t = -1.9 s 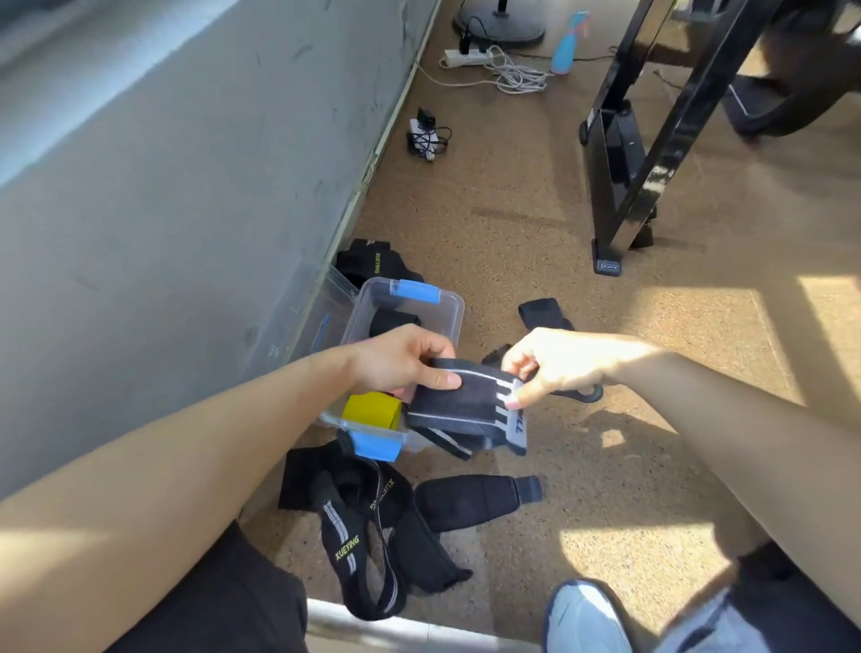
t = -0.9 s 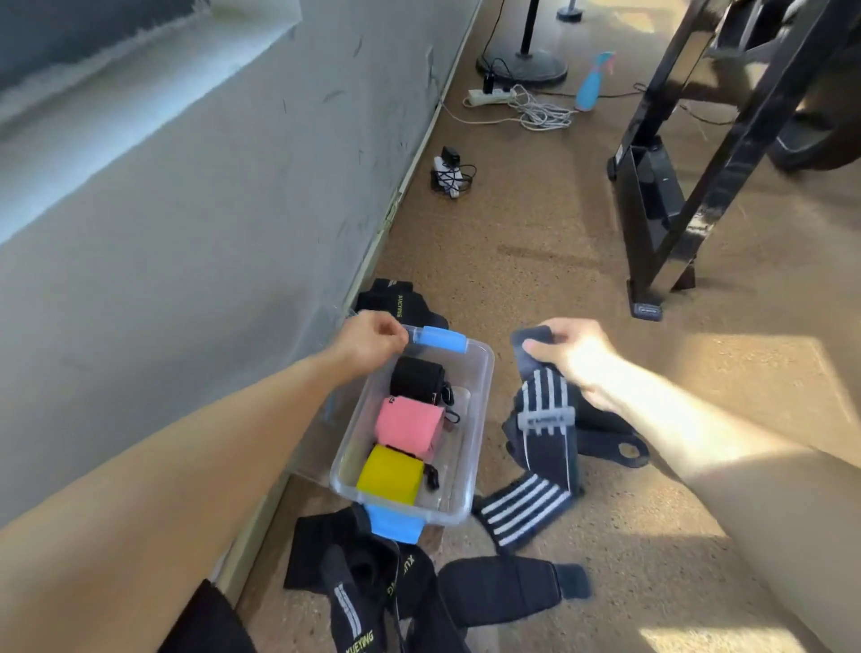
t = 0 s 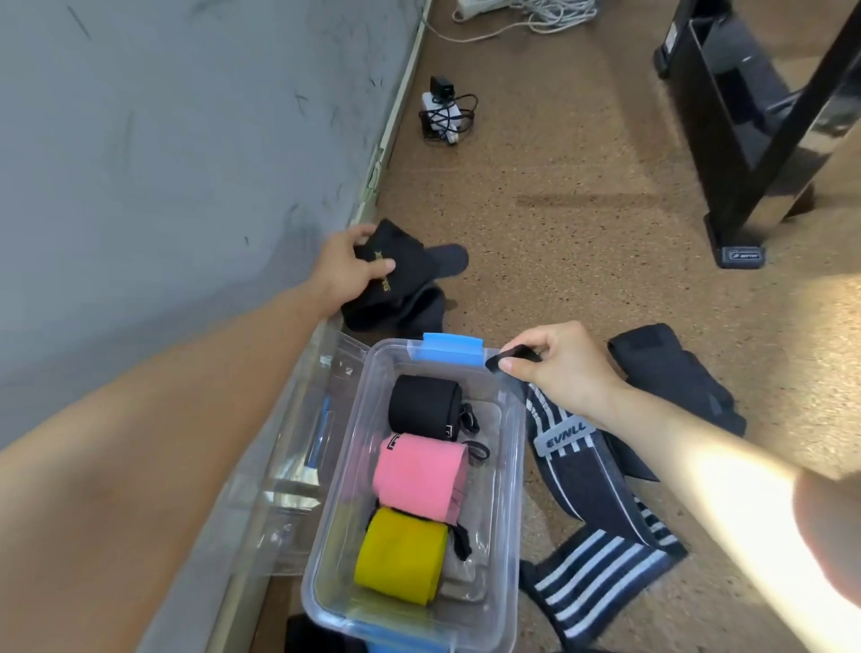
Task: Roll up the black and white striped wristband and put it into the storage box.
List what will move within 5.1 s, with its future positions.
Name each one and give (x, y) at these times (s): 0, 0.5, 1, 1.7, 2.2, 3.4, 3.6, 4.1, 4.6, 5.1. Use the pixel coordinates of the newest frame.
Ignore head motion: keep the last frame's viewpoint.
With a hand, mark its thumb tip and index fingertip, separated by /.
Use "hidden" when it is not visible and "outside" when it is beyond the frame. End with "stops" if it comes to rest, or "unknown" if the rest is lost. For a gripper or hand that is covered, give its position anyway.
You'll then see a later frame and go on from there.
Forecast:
black and white striped wristband: (596, 495) (654, 496) outside hidden outside outside outside outside hidden outside
black wristband with double grey stripe: (417, 310) (435, 282) hidden outside outside outside outside outside outside outside
black wristband with yellow text: (394, 267) (370, 194) hidden hidden outside outside stops
left hand: (391, 265)/(374, 231) (362, 142)/(338, 113) unknown
right hand: (502, 360)/(498, 357) (561, 294)/(563, 305) unknown

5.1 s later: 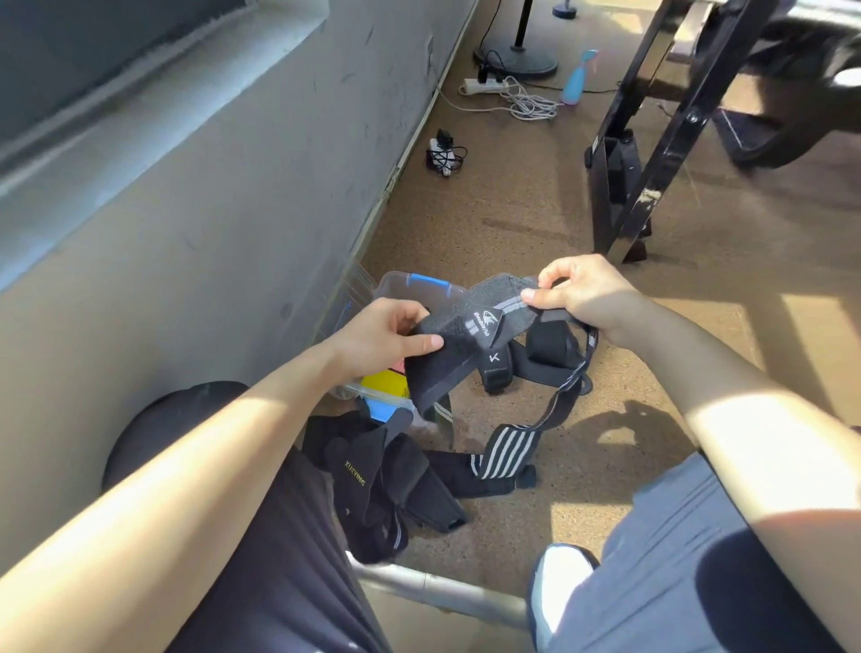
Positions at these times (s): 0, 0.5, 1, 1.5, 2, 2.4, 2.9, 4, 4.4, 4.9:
black and white striped wristband: (549, 415) (512, 420) (507, 407) (524, 368) (508, 391) (493, 390) (503, 394) (478, 430) stops
black wristband with double grey stripe: (464, 337) (440, 365) (418, 367) (396, 371) (425, 383) (427, 381) (420, 379) (455, 359) (432, 343) (450, 336)
left hand: (437, 341)/(428, 345) (464, 332)/(455, 344) (444, 328)/(439, 339) (413, 319)/(414, 327) (444, 337)/(457, 344) (454, 365)/(460, 347) (446, 349)/(456, 338) (430, 356)/(436, 351) (444, 318)/(435, 323) (434, 348)/(447, 302)
right hand: (515, 302)/(536, 301) (475, 283)/(474, 306) (480, 334)/(483, 343) (511, 299)/(502, 293) (461, 352)/(459, 355) (453, 355)/(463, 324) (466, 375)/(479, 354) (506, 328)/(510, 335) (449, 342)/(448, 319) (462, 329)/(449, 326)

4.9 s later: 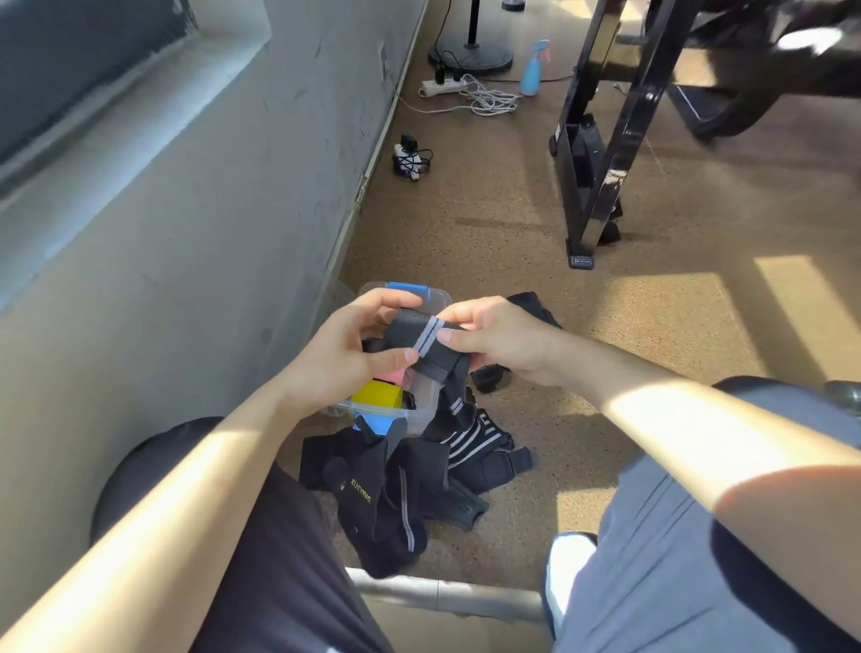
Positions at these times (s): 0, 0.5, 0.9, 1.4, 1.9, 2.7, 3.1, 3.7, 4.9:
black and white striped wristband: (467, 434) (469, 440) (472, 453) (483, 439) (477, 439) (475, 438) (474, 437) (467, 436) (463, 436)
black wristband with double grey stripe: (428, 343) (425, 372) (429, 399) (434, 399) (429, 387) (434, 378) (429, 378) (428, 374) (419, 361)
left hand: (413, 358)/(420, 310) (413, 330)/(400, 354) (417, 378)/(417, 368) (419, 361)/(419, 364) (413, 355)/(415, 354) (425, 344)/(427, 334) (414, 344)/(419, 327) (415, 324)/(425, 323) (414, 338)/(408, 309)
right hand: (439, 335)/(426, 333) (430, 359)/(430, 339) (438, 383)/(425, 381) (442, 364)/(431, 357) (438, 354)/(427, 339) (443, 342)/(433, 331) (435, 345)/(429, 322) (444, 338)/(429, 316) (441, 317)/(425, 309)

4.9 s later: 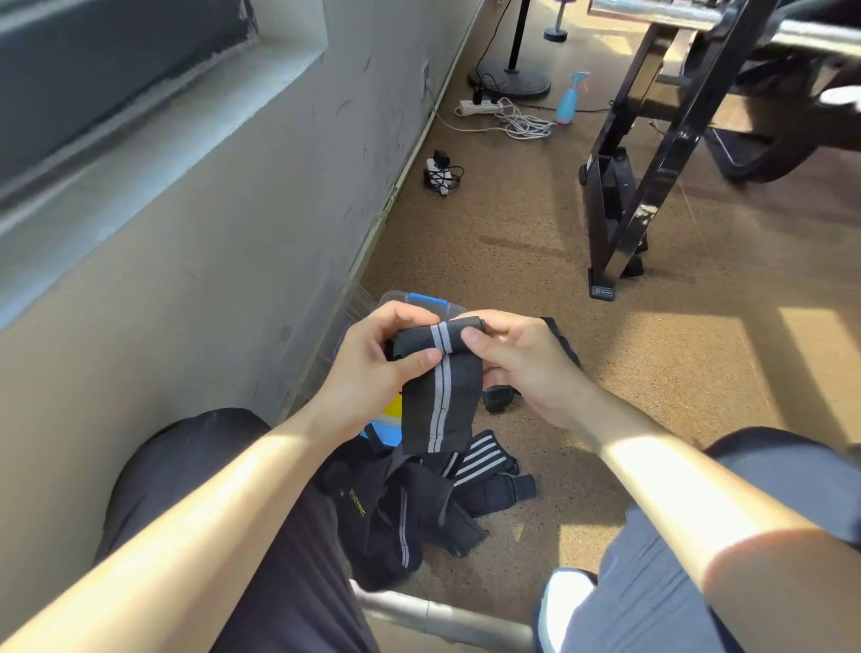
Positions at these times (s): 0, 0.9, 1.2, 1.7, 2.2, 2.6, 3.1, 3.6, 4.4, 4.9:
black and white striped wristband: (476, 458) (501, 464) (481, 463) (480, 466) (478, 470) (477, 472) (479, 456) (457, 459) (451, 439) (449, 416)
black wristband with double grey stripe: (440, 377) (450, 387) (448, 381) (447, 404) (441, 404) (443, 400) (444, 391) (453, 380) (444, 429) hidden
left hand: (438, 353)/(434, 324) (449, 348)/(448, 327) (438, 339)/(446, 332) (449, 367)/(447, 357) (435, 394)/(435, 371) (444, 382)/(447, 371) (443, 405)/(440, 348) (450, 380)/(458, 362) (443, 374)/(446, 368) (455, 382)/(444, 345)
right hand: (466, 335)/(450, 325) (468, 342)/(456, 321) (464, 356)/(454, 318) (454, 383)/(447, 357) (458, 371)/(445, 365) (461, 395)/(454, 366) (461, 381)/(453, 358) (468, 390)/(465, 348) (458, 396)/(454, 347) (464, 377)/(455, 341)

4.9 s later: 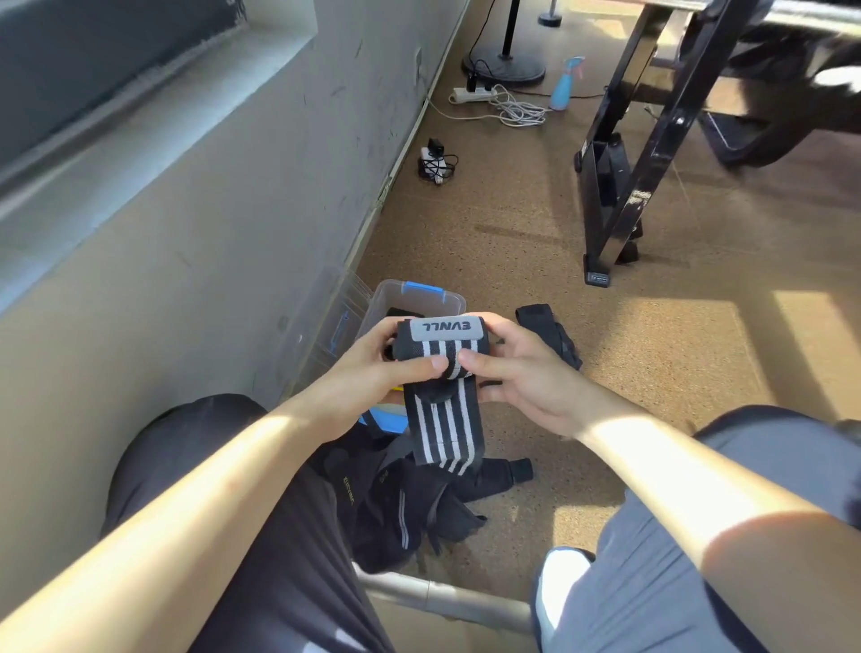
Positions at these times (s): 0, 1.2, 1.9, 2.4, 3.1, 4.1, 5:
black and white striped wristband: (444, 397) (446, 389) (447, 367) (443, 358) (441, 339) (413, 312) (440, 324)
left hand: (449, 363)/(438, 329) (438, 337)/(443, 337) (440, 324)/(448, 325) (436, 345)/(431, 307) (435, 335)/(436, 319) (423, 320)/(405, 299) (444, 341)/(440, 313)
right hand: (459, 358)/(450, 324) (456, 376)/(454, 322) (462, 347)/(454, 319) (463, 325)/(448, 309) (460, 359)/(456, 300) (450, 329)/(453, 312) (454, 336)/(460, 305)

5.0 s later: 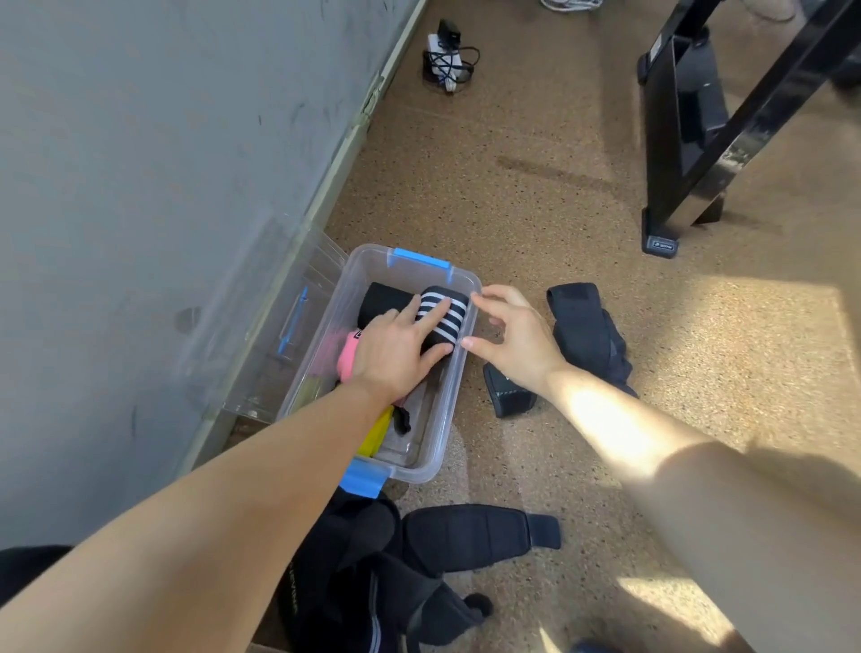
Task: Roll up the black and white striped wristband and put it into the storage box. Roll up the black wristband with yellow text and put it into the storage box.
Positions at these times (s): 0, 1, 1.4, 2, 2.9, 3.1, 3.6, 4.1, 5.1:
black wristband with yellow text: (343, 545) (343, 545) (343, 545) (436, 489) (432, 406) (422, 408) (422, 414) (423, 415) (422, 351)
black wristband with grey stripes and yellow text: (357, 622) (357, 622) (357, 622) (357, 622) (357, 622) (357, 622) outside outside outside
black wristband with yellow text: (339, 538) (339, 538) (339, 538) (339, 538) (339, 538) (339, 538) (339, 538) (294, 516) (406, 589)
left hand: (447, 343)/(443, 298) (459, 367)/(452, 362) (408, 493)/(401, 478) (432, 463)/(424, 452) (397, 377)/(384, 380) (372, 382)/(363, 384) (353, 400)/(343, 399) (356, 399)/(345, 401) (407, 368)/(401, 377)
right hand: (463, 342)/(473, 292) (506, 448)/(516, 432) (393, 598)/(404, 554) (553, 449)/(550, 448) (436, 442)/(460, 424) (365, 582)/(374, 538) outside/(302, 631) (329, 567)/(315, 489) (444, 539)/(429, 455)

